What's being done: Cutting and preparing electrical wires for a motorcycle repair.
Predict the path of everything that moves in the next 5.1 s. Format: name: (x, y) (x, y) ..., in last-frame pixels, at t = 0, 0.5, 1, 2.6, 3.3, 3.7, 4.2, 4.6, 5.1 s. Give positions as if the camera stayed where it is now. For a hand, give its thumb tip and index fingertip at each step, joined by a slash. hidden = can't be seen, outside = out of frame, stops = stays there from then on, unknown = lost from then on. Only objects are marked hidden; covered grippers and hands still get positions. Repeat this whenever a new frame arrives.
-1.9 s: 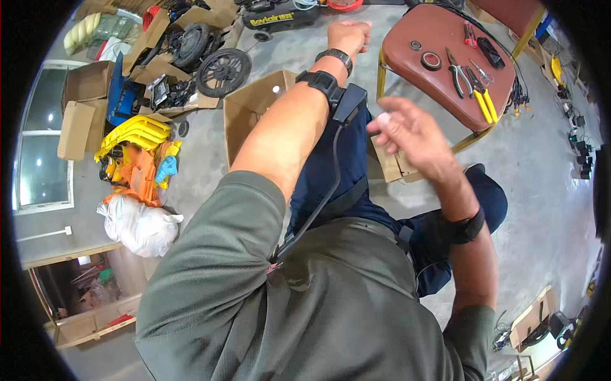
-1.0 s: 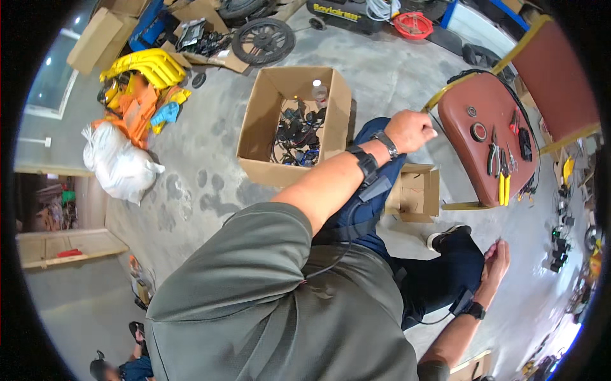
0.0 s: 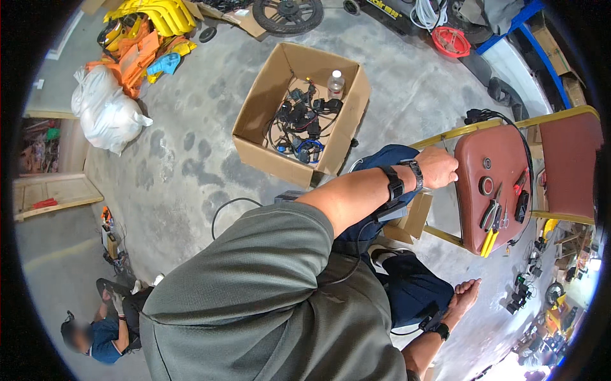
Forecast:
black cable with blue connector: hidden hidden hidden (291, 92) (258, 39) outside (592, 161) (508, 194) (504, 252)
left hand: (453, 178)/(444, 173) (447, 178)/(447, 175) (446, 173)/(450, 173) (289, 108)/(290, 110) (258, 50)/(263, 60) outside unknown
right hand: (482, 279)/(471, 284) (481, 282)/(470, 287) (481, 282)/(471, 286) (481, 279)/(471, 283) (480, 281)/(470, 284) (460, 263)/(470, 256) (475, 234)/(503, 224) (430, 243)/(432, 233) (454, 260)/(448, 251)

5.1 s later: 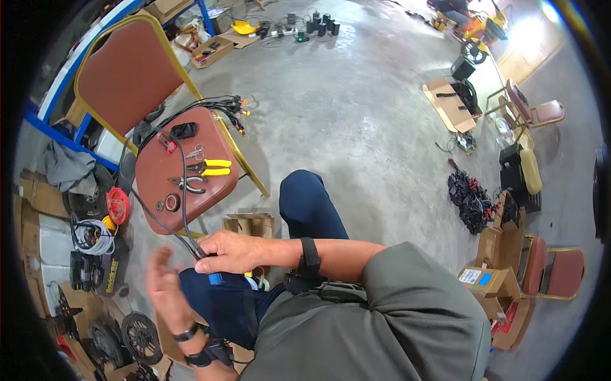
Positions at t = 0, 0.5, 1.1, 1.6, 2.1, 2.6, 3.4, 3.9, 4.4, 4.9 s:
black cable with blue connector: (183, 195) (213, 167) (192, 199) (228, 213) (218, 235) (215, 271) (223, 278) (228, 287) stops
left hand: (169, 274)/(156, 254) (227, 266)/(207, 246) (243, 270)/(234, 259) (251, 291)/(244, 283) (194, 288)/(185, 286) (177, 293)/(174, 289) (178, 292)/(175, 286) (178, 293)/(176, 289) (178, 288)/(176, 284) (177, 287)/(167, 287)
right hand: (201, 272)/(207, 268) (208, 254)/(200, 248) (208, 264)/(203, 258) (223, 195)/(216, 185) (265, 192)/(259, 189) (267, 263)/(258, 260) (286, 288)/(286, 280) (294, 297)/(298, 289) (299, 295)/(301, 287) (298, 300)/(297, 289)

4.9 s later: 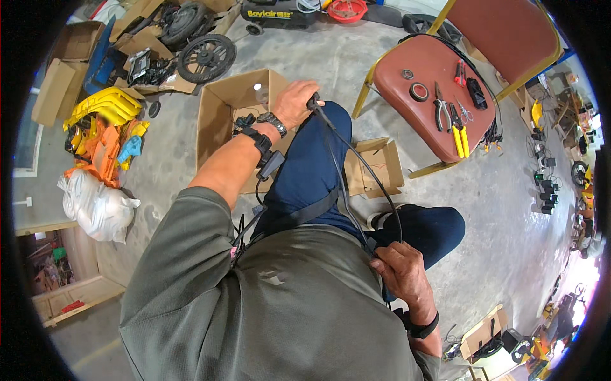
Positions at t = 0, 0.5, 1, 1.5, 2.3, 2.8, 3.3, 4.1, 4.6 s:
black cable with blue connector: (357, 171) (357, 172) (355, 170) (361, 176) (327, 175) (325, 176) (330, 181) (340, 194) (385, 189)
left hand: (322, 102)/(318, 89) (325, 104)/(318, 92) (326, 105)/(318, 90) (321, 106)/(315, 95) (278, 116)/(282, 106) (276, 110)/(284, 104) (281, 112)/(289, 107) (296, 123)/(300, 116) (336, 103)/(331, 97)
right hand: (372, 262)/(380, 257) (373, 266)/(381, 260) (377, 267)/(381, 254) (390, 258)/(393, 252) (369, 252)/(370, 240) (360, 255)/(376, 259) (363, 270)/(373, 276) (380, 282)/(392, 287) (412, 282)/(421, 296)

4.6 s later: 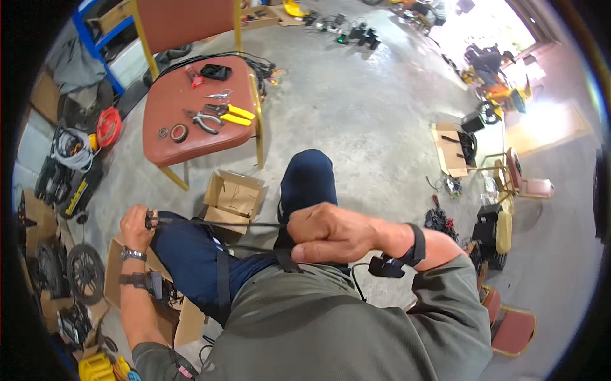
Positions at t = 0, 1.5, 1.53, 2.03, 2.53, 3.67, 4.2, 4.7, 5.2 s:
black cable with blue connector: (224, 224) (230, 196) (229, 196) (222, 201) (230, 205) (219, 195) (215, 204) (227, 212) (229, 212)
yellow-handled wire stripper: (231, 113) (231, 113) (231, 113) (231, 113) (231, 113) (256, 204) (249, 224) stops
left hand: (153, 213)/(146, 215) (223, 213)/(227, 209) (220, 211)/(224, 209) (216, 216)/(224, 214) (225, 220)/(232, 223) (217, 208)/(222, 209) (215, 220)/(221, 221) (225, 221)/(228, 223) (229, 222)/(229, 224)
right hand: (298, 256)/(325, 247) (243, 189)/(243, 204) (242, 187)/(241, 201) (226, 186)/(231, 196) (232, 187)/(231, 193) (276, 216)/(257, 207) (272, 239)/(258, 230) (267, 237)/(254, 220) (266, 238)/(251, 217)

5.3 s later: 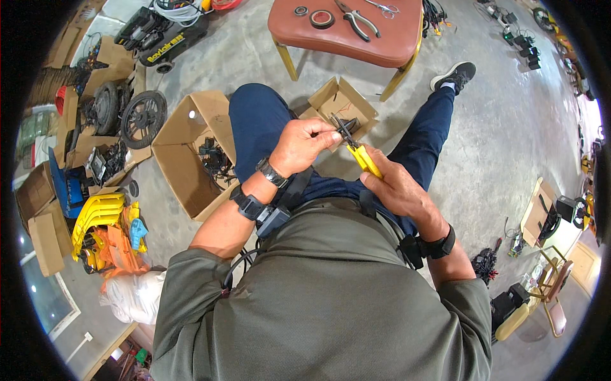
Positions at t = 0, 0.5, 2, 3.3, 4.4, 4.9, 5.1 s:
right hand: (366, 179)/(362, 147) (366, 178)/(361, 146) (357, 170)/(361, 160) (357, 172)/(368, 169) (363, 176)/(367, 172) (357, 171)/(358, 164) (358, 171)/(363, 164)

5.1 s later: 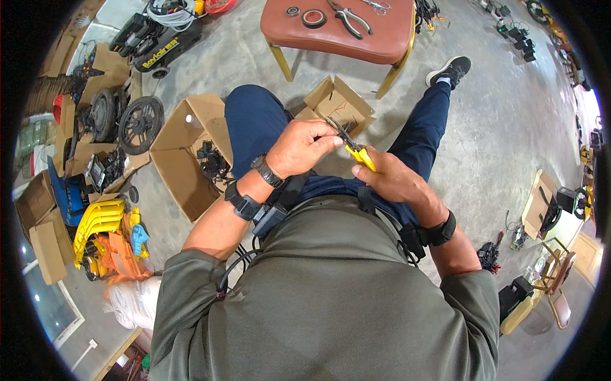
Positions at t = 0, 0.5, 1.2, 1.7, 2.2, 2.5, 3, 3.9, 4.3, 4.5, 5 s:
black cable with blue connector: (343, 131) (341, 129) (341, 130) (342, 133) (342, 130) (324, 127) (323, 127) (320, 116) (297, 99) (297, 103) (280, 105)
yellow-handled wire stripper: (355, 150) (356, 146) (352, 148) (355, 151) (355, 147) (365, 136) (349, 131) (346, 132) (353, 111) (351, 116) (350, 119)
left hand: (338, 142)/(336, 142) (338, 139)/(334, 140) (335, 140)/(332, 139) (337, 144)/(334, 141) (338, 138)/(333, 134) (325, 127)/(324, 127) (316, 101)/(321, 103) (302, 88)/(300, 83) (239, 59)/(239, 58) (233, 64)/(236, 67) (200, 66)/(208, 67)
right hand: (355, 169)/(360, 162) (356, 165)/(365, 156) (353, 168)/(354, 161) (357, 167)/(363, 162) (355, 164)/(364, 159) (360, 153)/(360, 153) (339, 156)/(338, 148) (339, 145)/(329, 142) (348, 132)/(340, 128) (347, 138)/(340, 136) (344, 138)/(339, 136)

